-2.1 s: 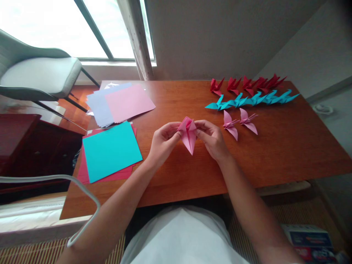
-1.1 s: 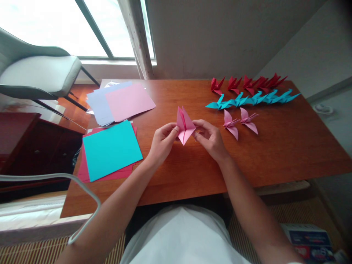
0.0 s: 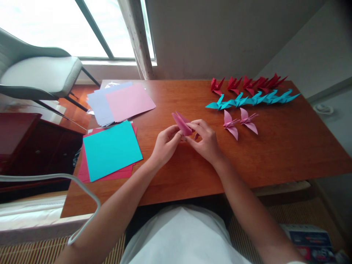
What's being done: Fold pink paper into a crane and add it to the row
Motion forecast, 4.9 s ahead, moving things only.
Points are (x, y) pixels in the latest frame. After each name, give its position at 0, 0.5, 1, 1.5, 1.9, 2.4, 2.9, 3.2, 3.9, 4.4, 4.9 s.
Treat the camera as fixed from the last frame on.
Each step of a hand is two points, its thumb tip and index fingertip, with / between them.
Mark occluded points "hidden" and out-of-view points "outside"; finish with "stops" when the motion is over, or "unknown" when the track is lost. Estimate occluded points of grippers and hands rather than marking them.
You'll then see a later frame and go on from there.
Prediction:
partly folded pink origami paper: (183, 126) (184, 125) (187, 129) (189, 131) (191, 134) (192, 136) (192, 138) (192, 137) (192, 137) (190, 135) (191, 134)
left hand: (187, 131)/(190, 130) (188, 132)/(188, 132) (191, 135)/(182, 130) (191, 137)/(188, 138) (191, 139)/(189, 140) (190, 140)/(189, 140) (193, 141)/(191, 141) (194, 138)/(191, 139) (194, 135)/(192, 138) (191, 133)/(189, 136) (196, 141)/(190, 138)
right hand: (183, 136)/(183, 126) (189, 131)/(186, 126) (187, 134)/(185, 132) (189, 133)/(188, 130) (193, 131)/(193, 129) (194, 130)/(193, 131) (196, 129)/(196, 129) (198, 127)/(195, 124) (200, 122)/(196, 126) (196, 126)/(192, 127) (197, 125)/(194, 127)

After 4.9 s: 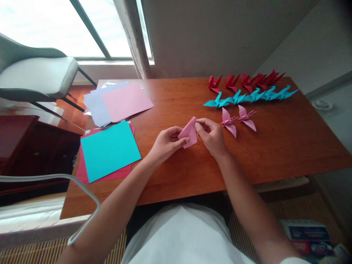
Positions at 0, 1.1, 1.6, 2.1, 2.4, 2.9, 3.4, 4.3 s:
left hand: (193, 140)/(188, 137) (187, 135)/(188, 132) (184, 133)/(188, 132) (184, 134)/(187, 132) (185, 134)/(188, 132) (186, 132)/(186, 129) (189, 134)/(189, 136) (190, 138)/(191, 139)
right hand: (194, 124)/(192, 126) (188, 134)/(187, 132) (187, 135)/(187, 133) (189, 133)/(190, 132) (187, 134)/(186, 129) (188, 132)/(189, 130) (187, 131)/(188, 132) (193, 126)/(195, 122)

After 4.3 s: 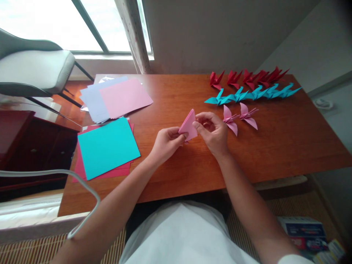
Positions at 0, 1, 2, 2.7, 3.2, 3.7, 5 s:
partly folded pink origami paper: (189, 126) (180, 122) (187, 126) (192, 127) (187, 124) (185, 126) (193, 136)
left hand: (190, 136)/(191, 137) (185, 129)/(187, 131) (187, 129)/(188, 138) (188, 129)/(190, 136) (188, 129)/(187, 129) (185, 126)/(186, 128) (193, 136)/(194, 136)
right hand: (194, 123)/(196, 119) (187, 133)/(182, 132) (192, 132)/(187, 118) (193, 125)/(195, 122) (187, 128)/(188, 126) (187, 127)/(188, 126) (193, 124)/(192, 124)

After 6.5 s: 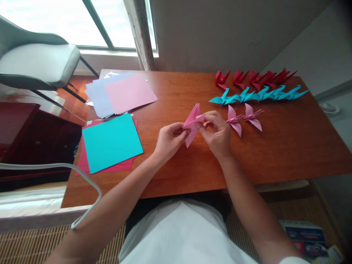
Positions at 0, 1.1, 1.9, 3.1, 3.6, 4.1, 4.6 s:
partly folded pink origami paper: (193, 125) (188, 123) (191, 128) (196, 133) (198, 128) (191, 130) (194, 133)
left hand: (193, 131)/(192, 134) (188, 123)/(187, 129) (196, 132)/(195, 134) (197, 139)/(193, 143) (193, 130)/(191, 136) (182, 126)/(182, 127) (187, 145)/(193, 137)
right hand: (197, 123)/(197, 119) (192, 124)/(192, 126) (191, 126)/(194, 131) (190, 127)/(193, 129) (200, 117)/(199, 121) (198, 122)/(199, 126) (199, 129)/(199, 133)

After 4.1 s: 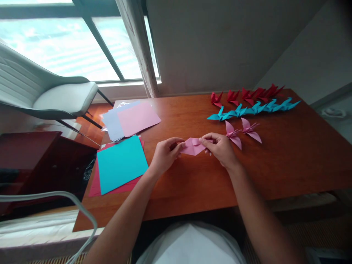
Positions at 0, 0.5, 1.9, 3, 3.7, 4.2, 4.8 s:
partly folded pink origami paper: (193, 147) (197, 150) (195, 155) stops
left hand: (185, 143)/(185, 144) (191, 161)/(196, 153) (191, 164)/(193, 161) (191, 159)/(194, 160) (191, 157)/(193, 160) stops
right hand: (199, 139)/(200, 142) (201, 145)/(202, 149) (202, 161)/(197, 162) (199, 158)/(199, 161) stops

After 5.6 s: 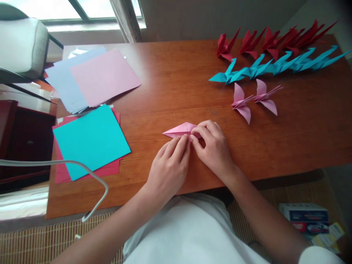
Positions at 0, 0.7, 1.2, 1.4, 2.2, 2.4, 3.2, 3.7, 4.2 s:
partly folded pink origami paper: (185, 131) (188, 133) (189, 134) (189, 135) (185, 138) (185, 138) (183, 139) stops
left hand: (186, 157)/(191, 143) (181, 152)/(190, 142) (181, 153)/(189, 142) (181, 152)/(188, 142) (174, 150)/(182, 136) (175, 155)/(186, 142) (181, 165)/(186, 150) (178, 164)/(184, 151) (175, 165)/(181, 151)
right hand: (195, 135)/(192, 137) (200, 132)/(196, 123) (196, 135)/(192, 127) (194, 138)/(192, 128) (191, 152)/(182, 147) (191, 151)/(181, 145) (193, 150)/(186, 149) stops

